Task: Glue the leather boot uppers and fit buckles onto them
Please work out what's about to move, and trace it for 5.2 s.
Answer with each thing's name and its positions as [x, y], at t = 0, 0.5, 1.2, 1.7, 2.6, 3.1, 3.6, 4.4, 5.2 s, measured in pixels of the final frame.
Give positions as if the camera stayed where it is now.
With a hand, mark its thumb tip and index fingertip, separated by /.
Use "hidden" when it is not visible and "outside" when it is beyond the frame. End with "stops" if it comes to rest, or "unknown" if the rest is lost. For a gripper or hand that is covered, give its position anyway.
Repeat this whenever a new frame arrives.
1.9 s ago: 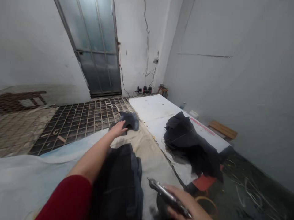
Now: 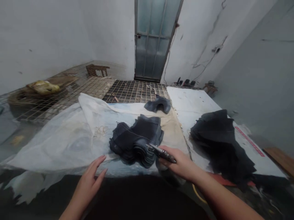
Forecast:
metal glue spray gun: [166, 161] [154, 144] [168, 137] [175, 141] [172, 145] [168, 134] [171, 155] [153, 132] [157, 123]
black leather boot upper: [137, 138] [137, 138] [134, 137] [135, 137] [122, 79] [119, 97] stops
left hand: [105, 169]/[105, 158] [96, 180]/[98, 169] [148, 149]/[148, 149] [146, 148]/[147, 149] [127, 71]/[124, 69] [127, 100]/[126, 95] [101, 121]/[98, 117] [84, 151]/[81, 144] [145, 151]/[147, 149]
right hand: [161, 159]/[155, 151] [150, 140]/[147, 134] [166, 133]/[163, 126] [174, 137]/[172, 130] [172, 145]/[173, 139] [166, 128]/[166, 125] [172, 158]/[166, 149] [149, 133]/[147, 133] [154, 120]/[152, 118]

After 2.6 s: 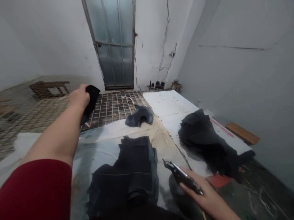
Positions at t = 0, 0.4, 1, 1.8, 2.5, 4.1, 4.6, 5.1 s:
metal glue spray gun: [181, 183] [171, 168] [190, 210] [155, 182] [153, 157] [192, 183] [211, 187] [206, 171]
black leather boot upper: [91, 103] [92, 125] stops
black leather boot upper: [126, 174] [126, 174] [126, 174] [126, 174] [123, 176] [130, 166] [152, 97] [167, 122]
left hand: [94, 95]/[89, 92] [104, 128]/[101, 121] [66, 183]/[61, 174] outside [148, 197]/[149, 190] [146, 176]/[146, 178] [156, 89]/[152, 88] [164, 139]/[165, 135]
right hand: [182, 185]/[177, 170] [167, 161]/[163, 154] [193, 216]/[178, 199] [150, 188]/[146, 186] [148, 154]/[145, 151] [194, 179]/[188, 168] [214, 191]/[206, 178] [208, 176]/[198, 163]

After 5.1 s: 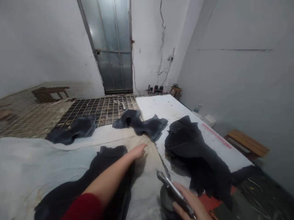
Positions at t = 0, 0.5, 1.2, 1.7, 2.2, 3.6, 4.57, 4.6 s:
metal glue spray gun: [172, 196] [146, 192] outside [136, 191] [115, 172] outside [145, 203] [145, 202]
black leather boot upper: [92, 180] [92, 180] [92, 180] [92, 180] [92, 180] outside [90, 190] [91, 188]
left hand: [144, 150]/[147, 145] outside/[44, 217] outside outside outside outside [110, 174]/[108, 177] [110, 171]/[108, 174]
right hand: [172, 203]/[166, 184] [140, 185]/[137, 177] outside/[130, 219] [128, 184]/[127, 178] [105, 168]/[105, 165] outside/[101, 217] [145, 206]/[146, 187] [145, 205]/[146, 186]

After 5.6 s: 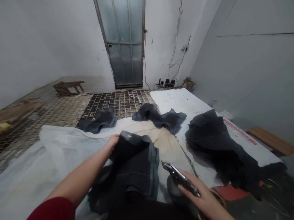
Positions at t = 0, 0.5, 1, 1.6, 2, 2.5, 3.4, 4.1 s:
metal glue spray gun: [177, 182] [177, 178] [169, 166] [182, 205] [177, 211] [138, 215] [148, 150] [169, 155]
black leather boot upper: [126, 154] [105, 84] [109, 107] [113, 129] stops
left hand: [123, 134]/[123, 136] [118, 93]/[119, 91] unknown
right hand: [179, 186]/[174, 172] [178, 182]/[174, 169] [165, 161]/[161, 154] [182, 210]/[171, 198] [174, 215]/[163, 201] [131, 213]/[122, 204] [141, 146]/[138, 144] [164, 149]/[160, 146]

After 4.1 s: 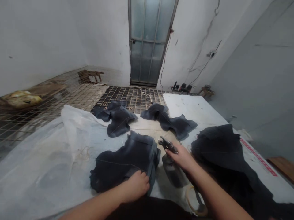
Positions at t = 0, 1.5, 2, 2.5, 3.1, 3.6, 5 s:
metal glue spray gun: [171, 156] [174, 191] [157, 177] [145, 147] [172, 170] outside [161, 184]
black leather boot upper: [126, 164] hidden [82, 117] [87, 122] stops
right hand: [167, 150]/[164, 146] [175, 195]/[173, 181] [155, 172]/[154, 162] [141, 144]/[140, 143] [168, 163]/[165, 157] outside/[165, 205] [159, 184]/[156, 166]

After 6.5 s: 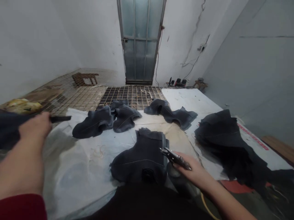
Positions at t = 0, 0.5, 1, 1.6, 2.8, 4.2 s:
metal glue spray gun: [177, 167] [160, 141] [191, 157] [195, 187] [169, 151] [186, 168]
black leather boot upper: hidden [51, 150] [59, 150] stops
right hand: [175, 163]/[169, 154] [157, 138]/[153, 134] [187, 152]/[181, 146] [195, 191]/[184, 179] [165, 149]/[158, 144] [179, 162]/[173, 155]

